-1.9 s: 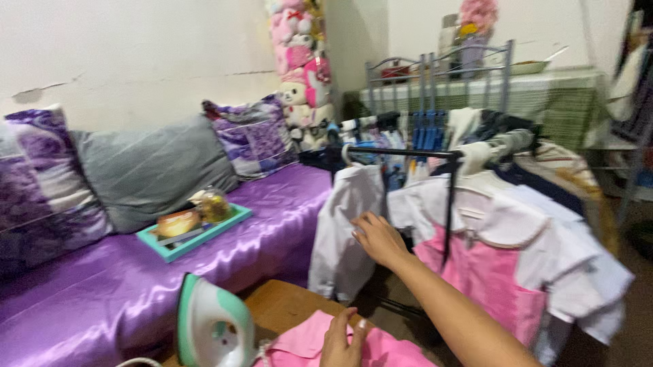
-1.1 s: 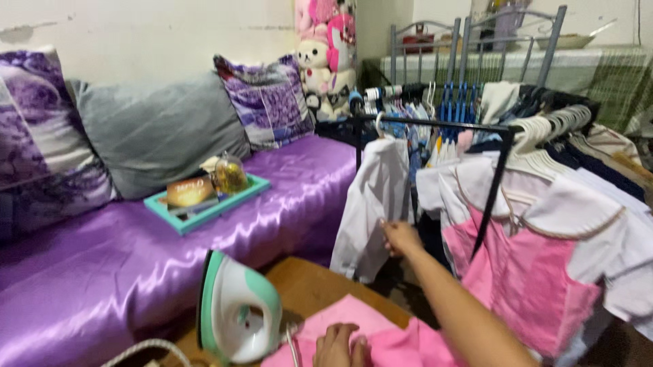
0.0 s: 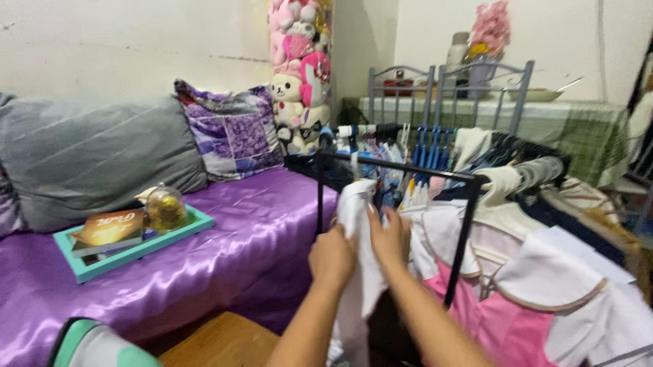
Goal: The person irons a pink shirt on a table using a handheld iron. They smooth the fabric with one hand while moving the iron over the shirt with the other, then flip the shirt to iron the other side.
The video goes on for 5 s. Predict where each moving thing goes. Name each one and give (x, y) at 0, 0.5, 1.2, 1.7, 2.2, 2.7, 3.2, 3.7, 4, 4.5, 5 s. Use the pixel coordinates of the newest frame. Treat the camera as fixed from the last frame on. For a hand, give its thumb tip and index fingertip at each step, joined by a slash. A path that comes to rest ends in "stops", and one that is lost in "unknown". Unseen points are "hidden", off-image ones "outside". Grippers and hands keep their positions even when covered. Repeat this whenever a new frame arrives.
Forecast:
white collared shirt on a hanger: (359, 255) (408, 266) hidden hidden hidden hidden hidden hidden hidden hidden hidden
left hand: (349, 236)/(343, 232) (307, 271)/(305, 264) unknown
right hand: (369, 212)/(378, 218) (425, 214)/(426, 205) (477, 99)/(300, 236) unknown

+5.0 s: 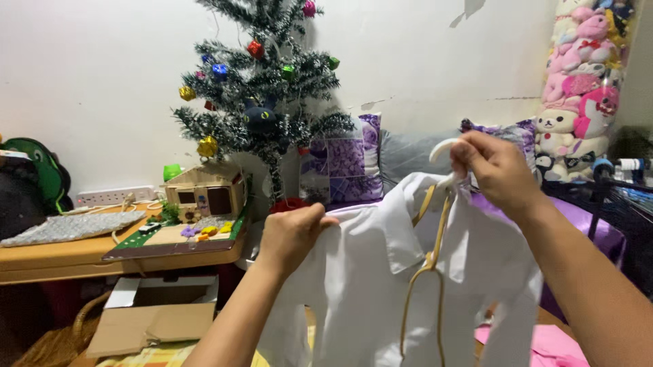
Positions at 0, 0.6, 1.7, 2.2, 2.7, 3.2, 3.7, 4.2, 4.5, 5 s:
white collared shirt on a hanger: (408, 291) (451, 300) (641, 247) outside outside outside (652, 238) stops
pink shirt: (551, 349) (551, 349) (551, 349) (551, 349) (551, 349) (551, 349) (590, 300) (562, 229) (382, 336) (311, 351)
left hand: (335, 220)/(309, 225) (409, 229)/(386, 220) (545, 351)/(561, 323) (620, 337)/(626, 320) (619, 355)/(615, 341) (588, 363)/(582, 356) (562, 278)/(566, 288) (445, 164)/(451, 178) (306, 247)/(304, 253) outside
right hand: (457, 145)/(450, 161) (457, 143)/(449, 156) outside outside outside outside (627, 358)/(619, 336) (632, 242)/(608, 249) (456, 270)/(443, 266) outside

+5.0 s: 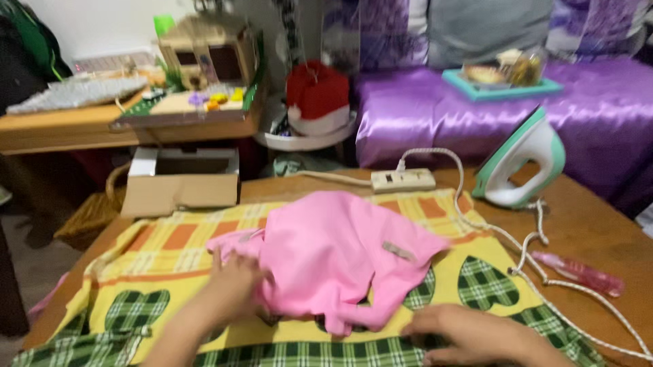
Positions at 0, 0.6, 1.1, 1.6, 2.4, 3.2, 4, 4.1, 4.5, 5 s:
pink shirt: (332, 255) (357, 298) (357, 302) (602, 317) (368, 278) (372, 260) stops
white and mint green iron: (520, 163) (520, 163) (520, 163) (520, 163) (520, 163) (520, 163) (524, 171) (520, 171) (431, 222) (418, 227)
left hand: (273, 310)/(275, 279) outside/(327, 366) (362, 355)/(360, 335) (390, 360)/(320, 349) (304, 255)/(295, 247) (373, 289)/(371, 257) (392, 286)/(389, 252) (387, 288)/(381, 254) (348, 239)/(329, 219) (379, 264)/(352, 233)
right hand: (431, 358)/(408, 327) (483, 361)/(475, 351) (421, 269)/(422, 268) outside (413, 228)/(421, 213) (400, 264)/(402, 238) (534, 175)/(539, 166) (529, 170)/(538, 163) (415, 218)/(415, 185) (395, 227)/(396, 201)

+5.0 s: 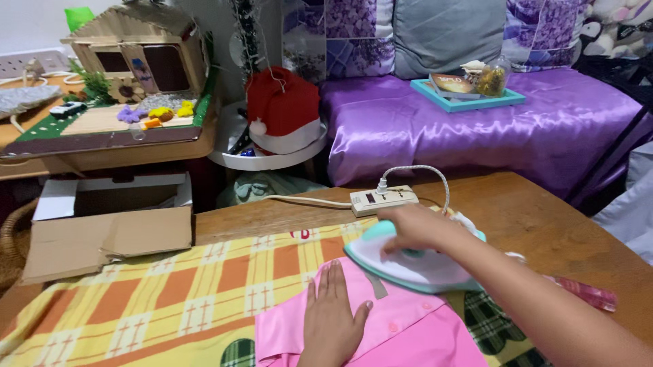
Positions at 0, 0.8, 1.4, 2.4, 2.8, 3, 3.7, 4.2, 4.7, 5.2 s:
white and mint green iron: (413, 257) (423, 270) (417, 259) (453, 286) (424, 259) (424, 263) (428, 263) (405, 254) (405, 250) (403, 241)
left hand: (370, 302)/(334, 265) (384, 323)/(330, 269) (385, 324)/(335, 269) (389, 329)/(358, 273) (388, 327)/(358, 271) (389, 329)/(357, 272) (389, 327)/(339, 267) (388, 327)/(335, 267) (344, 281)/(315, 259) (338, 284)/(312, 262)
right hand: (385, 257)/(382, 223) (381, 253)/(396, 235) (371, 230)/(406, 225) (400, 250)/(420, 237) (380, 222)/(411, 225) (380, 227)/(412, 227) (389, 243)/(405, 231) (365, 233)/(379, 221) (418, 221)/(417, 219) (415, 204)/(430, 213)

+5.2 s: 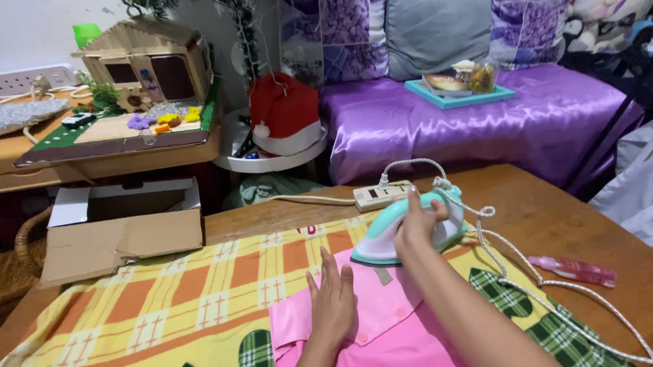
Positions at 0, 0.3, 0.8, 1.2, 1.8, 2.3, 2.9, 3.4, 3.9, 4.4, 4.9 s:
white and mint green iron: (406, 229) (398, 229) (371, 230) (373, 240) (383, 254) (387, 256) (386, 260) (379, 252) (384, 251) (366, 235) (369, 238)
left hand: (347, 271)/(320, 253) (347, 269)/(322, 251) (353, 269)/(325, 252) (359, 270)/(328, 254) (364, 274)/(330, 254) (365, 275)/(330, 254) (368, 276)/(331, 253) (392, 290)/(363, 249) (375, 276)/(342, 243) (374, 283)/(338, 249) (375, 280)/(335, 251)
right hand: (415, 194)/(430, 202) (397, 196)/(418, 192) (366, 201)/(370, 187) (371, 210)/(370, 198) (378, 228)/(376, 211) (382, 233)/(388, 216) (367, 210)/(378, 244) (368, 201)/(371, 228) (370, 205)/(377, 229) (353, 191)/(363, 217) (357, 191)/(366, 219)

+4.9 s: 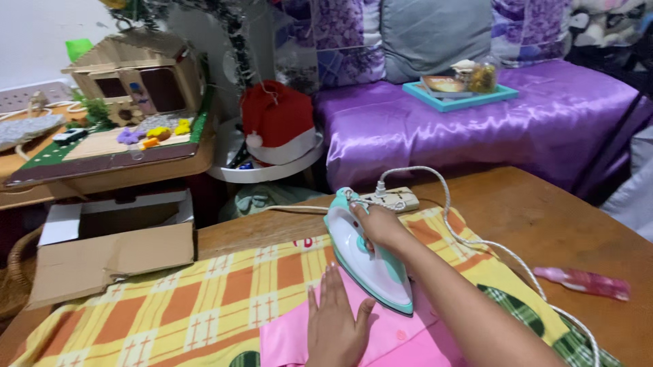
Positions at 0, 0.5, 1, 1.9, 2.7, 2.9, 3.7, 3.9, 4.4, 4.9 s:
white and mint green iron: (367, 253) (386, 276) (382, 268) (380, 274) (354, 256) (353, 265) (357, 288) (351, 278) (346, 289) (347, 292)
left hand: (374, 299)/(332, 268) (365, 297)/(329, 268) (360, 295)/(325, 266) (329, 282)/(287, 261) (301, 271)/(281, 263) (302, 270)/(281, 262) (310, 268)/(288, 258) (305, 267)/(284, 259) (293, 319)/(272, 322) (280, 354)/(260, 312)
right hand: (353, 203)/(364, 232) (371, 226)/(380, 251) (360, 229)/(372, 244) (355, 246)/(371, 250) (337, 218)/(338, 224) (338, 222)/(339, 235) (342, 241)/(341, 254) (335, 232)/(338, 246) (329, 240)/(332, 255) (329, 243)/(332, 260)

